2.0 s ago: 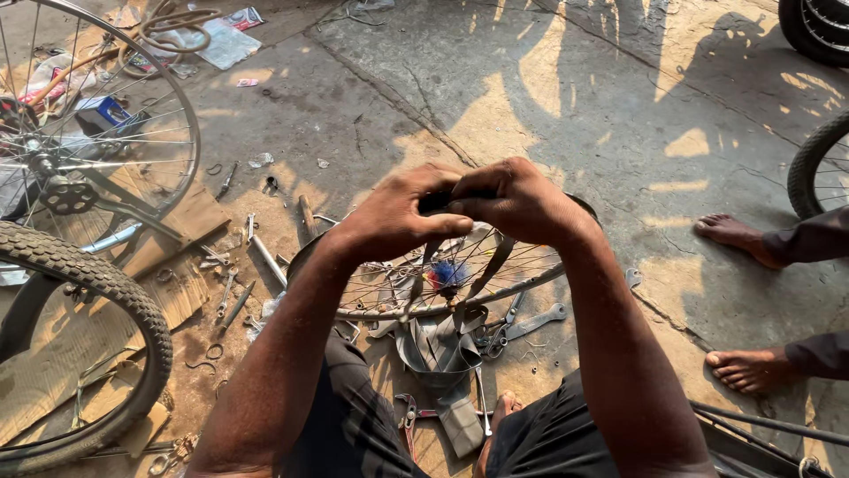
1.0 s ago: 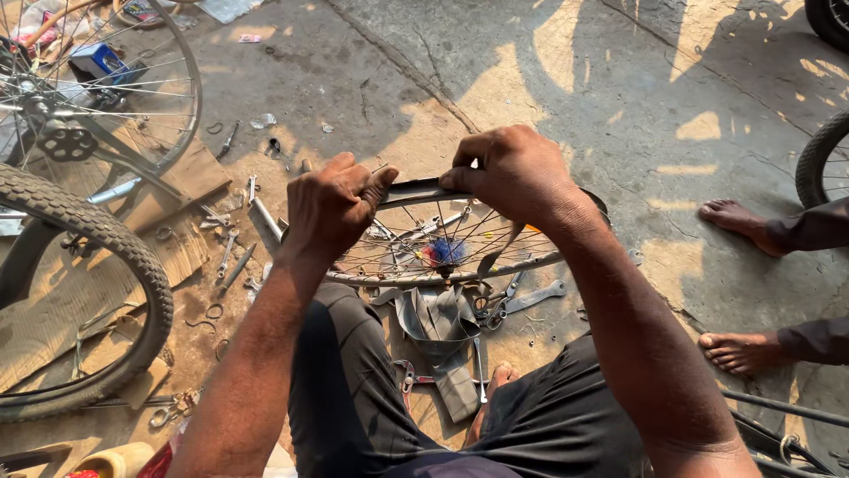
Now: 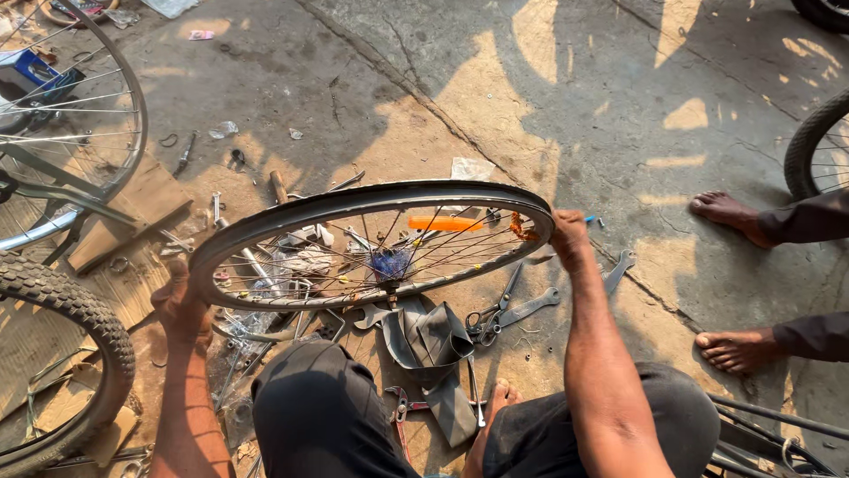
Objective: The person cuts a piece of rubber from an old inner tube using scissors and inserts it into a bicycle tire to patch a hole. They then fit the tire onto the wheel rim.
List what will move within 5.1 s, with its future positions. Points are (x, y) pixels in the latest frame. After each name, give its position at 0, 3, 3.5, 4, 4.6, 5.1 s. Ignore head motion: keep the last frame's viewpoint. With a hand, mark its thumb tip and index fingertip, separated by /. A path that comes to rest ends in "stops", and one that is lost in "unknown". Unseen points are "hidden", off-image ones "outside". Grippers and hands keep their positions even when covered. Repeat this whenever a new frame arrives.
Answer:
silver spoked bicycle wheel: (385, 255) (465, 221) (478, 188) (491, 185) (496, 172) (385, 172)
long black rubber strip: (378, 190) (465, 285) (482, 309) (484, 301) (492, 177) (457, 315)
right hand: (542, 196)/(537, 211) (474, 355)/(457, 360) (474, 340)/(456, 349) (474, 336)/(459, 346) (444, 309)/(443, 325) (476, 294)/(463, 299)

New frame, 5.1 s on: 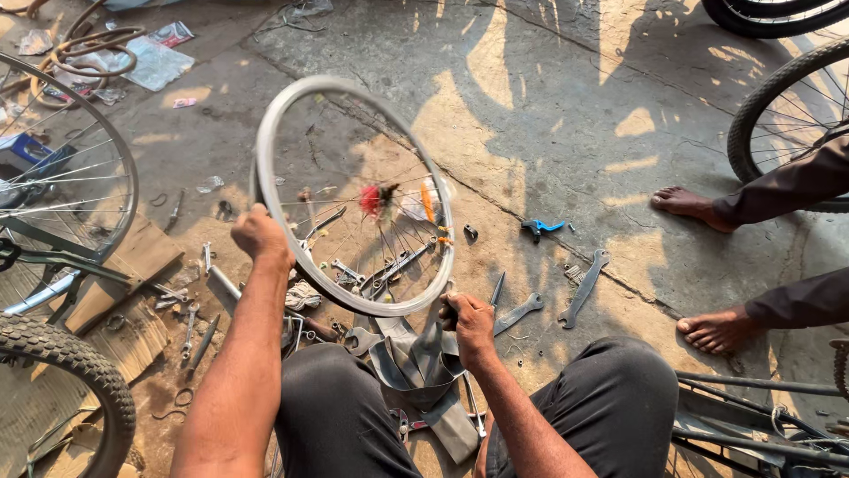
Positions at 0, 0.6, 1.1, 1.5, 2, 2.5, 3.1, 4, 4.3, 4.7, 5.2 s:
silver spoked bicycle wheel: (361, 198) (339, 229) stops
long black rubber strip: (435, 316) (512, 200) (454, 159) (412, 186) (412, 188) (390, 205) (445, 227) (458, 239) (455, 244) (458, 237) (458, 237)
large metal scissors: (494, 299) (494, 299) (486, 302) (491, 301) (485, 304) (479, 298) (520, 185) (511, 177) (505, 178) stops
left hand: (259, 206)/(271, 208) (238, 274)/(232, 291) (301, 100)/(303, 105) (467, 224)/(462, 235) (469, 246)/(465, 242) (444, 230)/(449, 231) (467, 239)/(464, 233) (461, 226)/(468, 231) (461, 232)/(467, 234) (458, 229)/(464, 230) (457, 226)/(462, 229)
right hand: (452, 295)/(442, 302) (531, 212)/(522, 210) (472, 311)/(480, 308) (469, 315)/(487, 311) (477, 324)/(496, 309) (466, 276)/(471, 286) (493, 232)/(495, 209) (481, 231)/(489, 199) (475, 234)/(485, 200) stops

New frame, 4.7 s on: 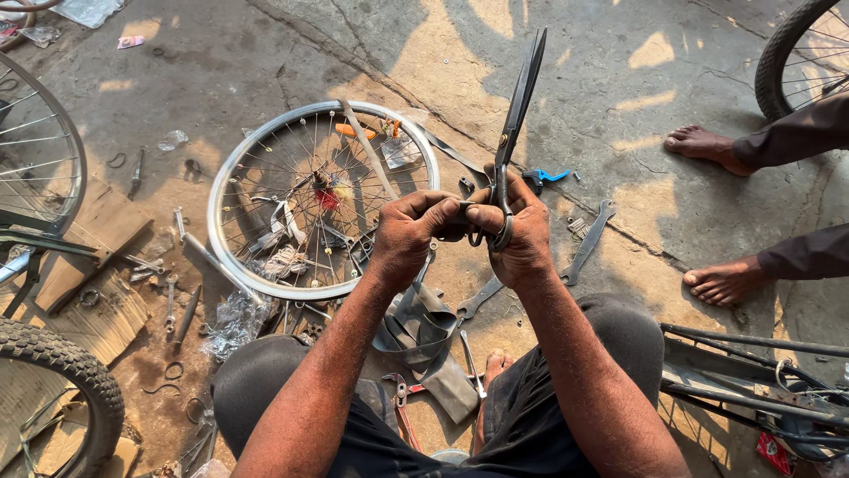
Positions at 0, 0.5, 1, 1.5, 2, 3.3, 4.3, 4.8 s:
long black rubber strip: (454, 215) (454, 214) (456, 211) (457, 209) (450, 207) (366, 160) (351, 190) (349, 220)
large metal scissors: (508, 141) (504, 144) (505, 143) (503, 159) (478, 158) (437, 214) (481, 270) (469, 314)
left hand: (453, 206)/(460, 206) (452, 202)/(458, 204) (456, 205)/(457, 205) (460, 211)/(462, 204) (449, 209)/(450, 199) (381, 167)/(385, 165) (318, 165)/(373, 170) (251, 156)/(312, 159)
right hand: (476, 212)/(484, 169) (474, 213)/(482, 171) (468, 212)/(485, 166) (466, 214)/(510, 166) (453, 224)/(487, 174) (426, 286)/(445, 207) (464, 270)/(467, 265) (363, 254)/(357, 231)

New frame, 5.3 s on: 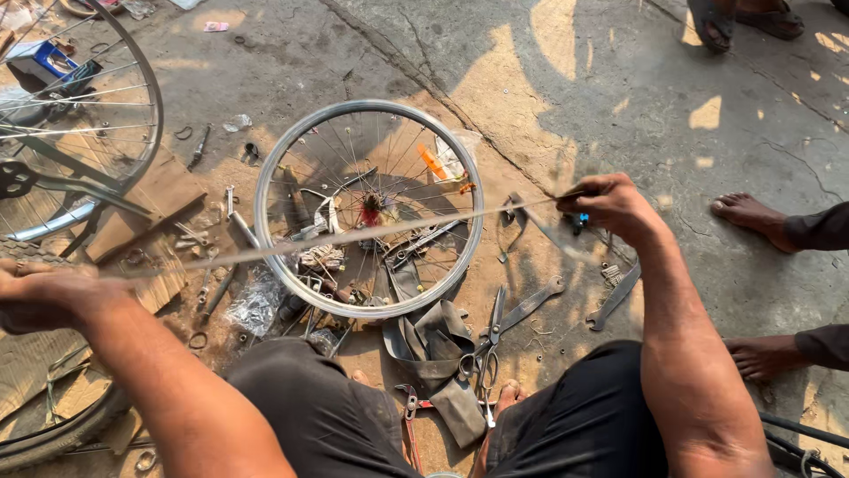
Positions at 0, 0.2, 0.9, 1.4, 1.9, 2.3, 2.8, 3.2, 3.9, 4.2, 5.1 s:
long black rubber strip: (358, 235) (452, 257) (458, 197) (405, 229) (407, 229) (414, 224) (489, 229) (489, 206) (509, 207) (527, 198) (455, 210)
left hand: outside/(14, 251) (212, 175)/(208, 179) (310, 201)/(296, 216) (200, 238)/(189, 248) (198, 213)/(187, 220) (220, 151)/(213, 153) (456, 210)/(455, 211) (492, 213)/(492, 200) (432, 201)/(428, 202) (433, 205)/(429, 206) (454, 197)/(455, 189)
right hand: (557, 205)/(556, 201) (542, 205)/(538, 199) (633, 196)/(635, 194) (677, 207)/(684, 206) (679, 210)/(687, 206) (627, 197)/(625, 190) (522, 211)/(517, 195) (499, 207)/(494, 196) (597, 218)/(600, 217) (637, 194)/(637, 200) (465, 210)/(459, 195)

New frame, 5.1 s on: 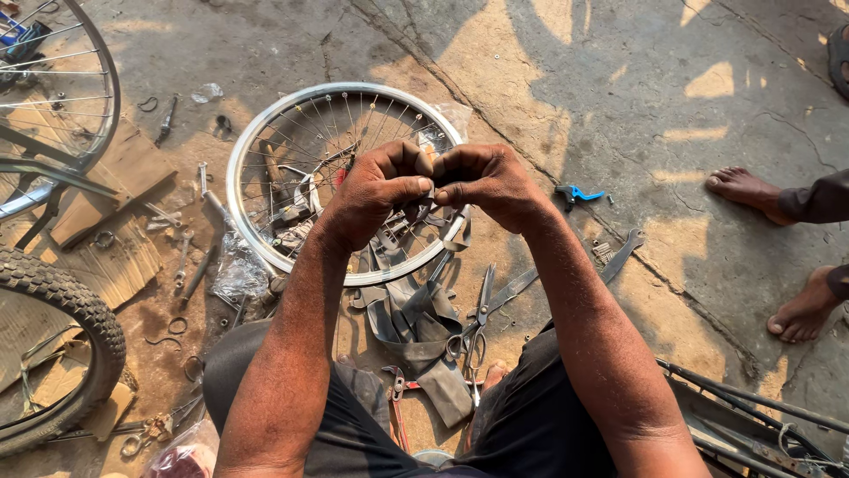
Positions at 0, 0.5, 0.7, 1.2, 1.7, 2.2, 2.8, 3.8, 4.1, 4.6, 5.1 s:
long black rubber strip: (430, 197) (431, 173) (424, 171) (400, 158) (407, 159) (407, 162) (401, 164) (417, 153) (443, 164) (437, 164) (430, 164)
left hand: (428, 183)/(429, 172) (405, 162)/(408, 138) (405, 160)/(403, 136) (382, 147)/(391, 148) (389, 149)/(393, 160) (404, 167)/(406, 154) (393, 171)/(392, 159) (407, 164)/(408, 143) (437, 183)/(435, 169) (437, 177)/(433, 168) (425, 170)/(430, 164)
right hand: (440, 196)/(434, 178) (440, 185)/(440, 171) (436, 189)/(436, 175) (432, 174)/(428, 156) (419, 171)/(418, 147) (422, 171)/(419, 155) (405, 159)/(405, 162) (430, 154)/(428, 152) (458, 149)/(449, 144) (447, 159)/(438, 143) (434, 165)/(425, 141)

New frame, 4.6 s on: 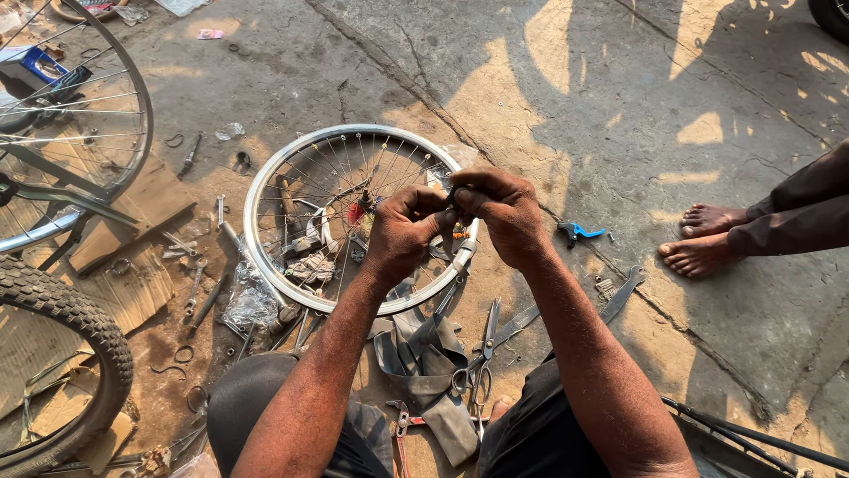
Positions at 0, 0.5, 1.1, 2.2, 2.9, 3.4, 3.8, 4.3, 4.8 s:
long black rubber strip: (452, 202) (447, 202) (447, 200) (447, 204) (431, 222) (436, 240) (429, 232) (456, 229) (460, 242)
left hand: (453, 214)/(449, 205) (441, 207)/(446, 202) (441, 206)/(444, 201) (438, 207)/(443, 203) (423, 216)/(429, 213) (435, 236)/(438, 230) (437, 214)/(439, 217) (447, 237)/(446, 207) (456, 255)/(458, 226)
right hand: (462, 197)/(454, 183) (450, 202)/(442, 181) (455, 200)/(458, 195) (461, 200)/(463, 196) (445, 230)/(433, 228) (445, 243)/(444, 236) (449, 230)/(451, 217) (463, 239)/(455, 210) (471, 249)/(466, 243)

